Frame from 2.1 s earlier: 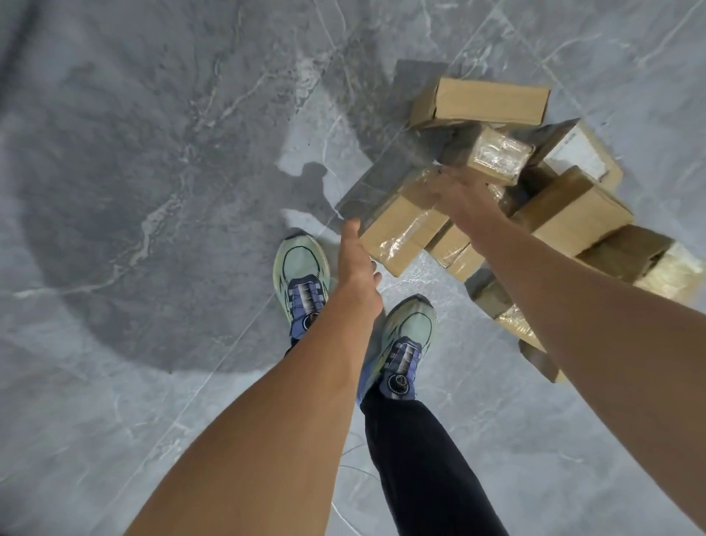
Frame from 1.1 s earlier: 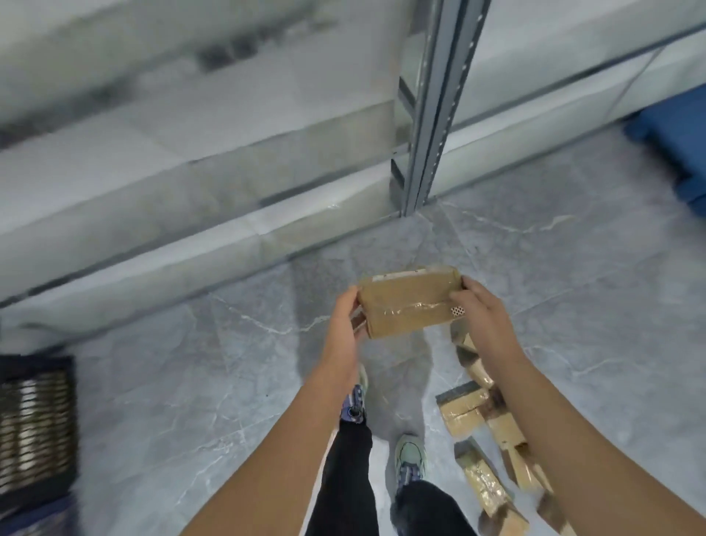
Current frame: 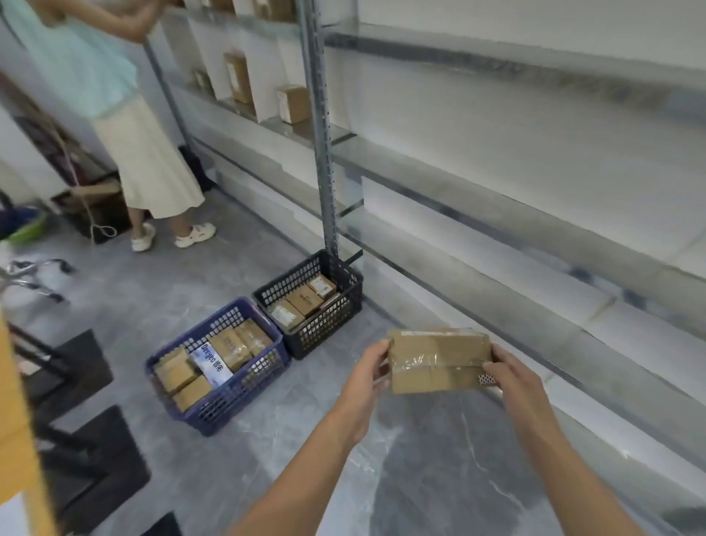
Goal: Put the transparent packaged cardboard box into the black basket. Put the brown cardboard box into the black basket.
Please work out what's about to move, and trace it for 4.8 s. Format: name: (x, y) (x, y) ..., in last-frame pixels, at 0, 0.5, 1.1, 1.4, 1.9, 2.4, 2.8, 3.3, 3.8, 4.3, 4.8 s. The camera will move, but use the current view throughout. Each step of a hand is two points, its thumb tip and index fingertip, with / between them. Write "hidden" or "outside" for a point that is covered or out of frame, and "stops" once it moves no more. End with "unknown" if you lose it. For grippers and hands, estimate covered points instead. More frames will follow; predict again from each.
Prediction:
tape-wrapped cardboard box with handwritten label: (439, 360) (338, 290) (331, 235) (305, 230) (270, 238) (273, 270) (274, 283) (270, 286) (270, 282) (259, 236) (259, 236)
left hand: (385, 345)/(405, 346) (306, 305)/(319, 303) (301, 261)/(308, 261) (283, 258)/(291, 260) (258, 261)/(266, 267) (268, 279)/(272, 294) (279, 296)/(267, 303) (282, 298)/(273, 305) (277, 296)/(271, 303) (266, 238)/(263, 246) (278, 171)/(281, 177)
right hand: (488, 363)/(481, 342) (381, 301)/(373, 283) (356, 252)/(346, 242) (333, 247)/(324, 237) (295, 250)/(291, 248) (296, 273)/(294, 278) (297, 290)/(296, 289) (292, 295)/(290, 294) (291, 286)/(292, 287) (289, 232)/(289, 236) (299, 169)/(297, 173)

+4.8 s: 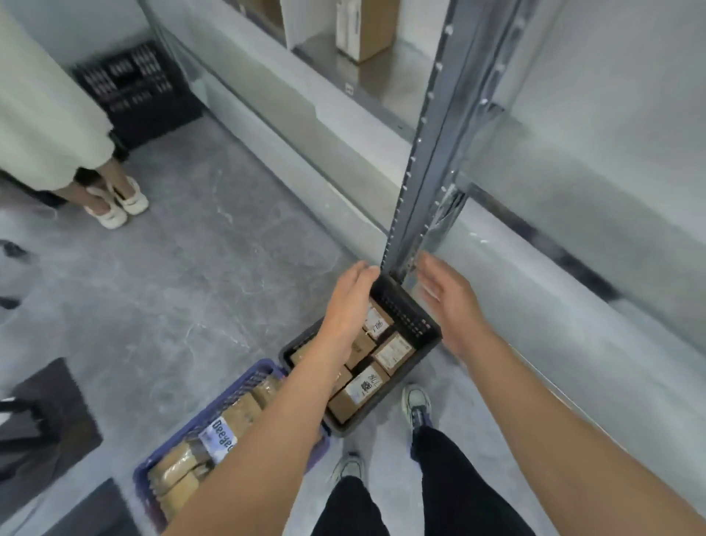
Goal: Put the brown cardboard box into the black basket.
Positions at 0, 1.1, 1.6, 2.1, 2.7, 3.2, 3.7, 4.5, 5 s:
left hand: (375, 266)/(373, 259) outside unknown
right hand: (424, 258)/(412, 253) outside unknown

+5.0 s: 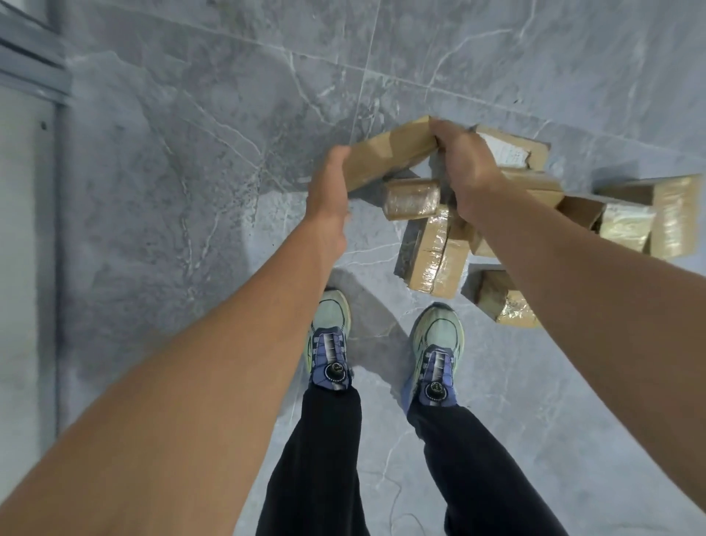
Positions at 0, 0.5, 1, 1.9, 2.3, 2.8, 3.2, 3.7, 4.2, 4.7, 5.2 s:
plain brown cardboard box: (388, 152) (312, 125) hidden hidden hidden hidden outside outside outside outside outside
left hand: (352, 153)/(365, 162) (22, 152)/(108, 163) unknown
right hand: (431, 122)/(425, 141) outside/(444, 69) unknown

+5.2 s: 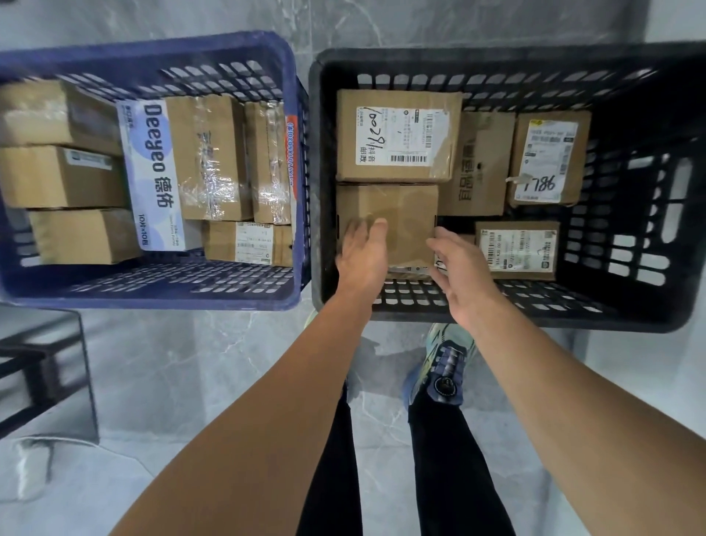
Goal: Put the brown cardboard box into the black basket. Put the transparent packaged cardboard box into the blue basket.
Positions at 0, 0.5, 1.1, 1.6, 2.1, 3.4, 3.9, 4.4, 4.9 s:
plain brown cardboard box: (387, 224) (392, 239) stops
left hand: (386, 211)/(370, 213) (404, 197)/(385, 208) unknown
right hand: (428, 244)/(426, 231) (479, 228)/(479, 206) unknown

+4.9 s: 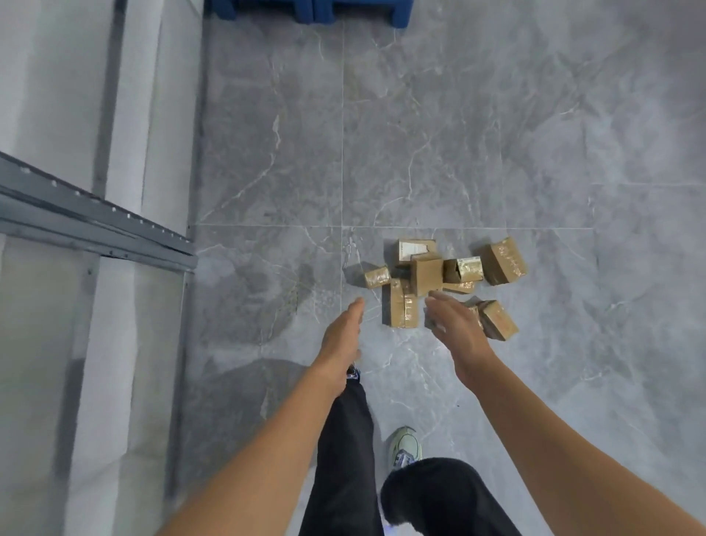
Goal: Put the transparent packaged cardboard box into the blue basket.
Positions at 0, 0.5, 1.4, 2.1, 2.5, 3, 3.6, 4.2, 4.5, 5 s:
small tape-wrapped cardboard box: (376, 276) (376, 276) (358, 262) (238, 253) hidden hidden hidden hidden hidden hidden
left hand: (361, 299)/(362, 306) (363, 259)/(362, 272) (336, 252)/(350, 257) (159, 299)/(214, 249) unknown
right hand: (427, 300)/(428, 293) (392, 254)/(393, 261) (371, 242)/(361, 260) (281, 174)/(249, 227) unknown

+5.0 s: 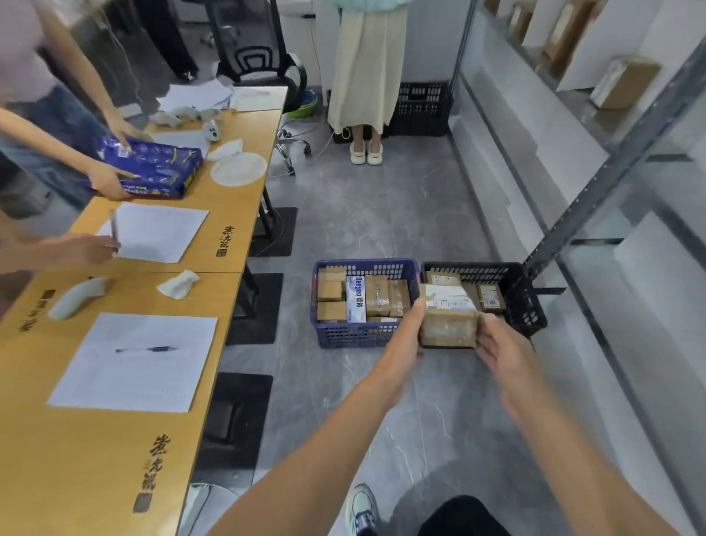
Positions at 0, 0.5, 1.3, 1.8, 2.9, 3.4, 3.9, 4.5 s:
small tape-wrapped cardboard box: (449, 316) (405, 259) (374, 257) (358, 268) (356, 264) (356, 264) (356, 264) hidden
left hand: (420, 302)/(436, 305) (386, 257)/(394, 260) (369, 256)/(372, 269) (359, 273)/(359, 281) (357, 281)/(359, 283) (377, 221)/(372, 232) (460, 142)/(452, 162) (571, 173)/(572, 189)
right hand: (484, 318)/(465, 310) (428, 268)/(411, 267) (388, 266)/(380, 270) (370, 280)/(364, 279) (368, 279)/(362, 284) (407, 226)/(402, 234) (496, 162)/(490, 168) (620, 197)/(618, 204)

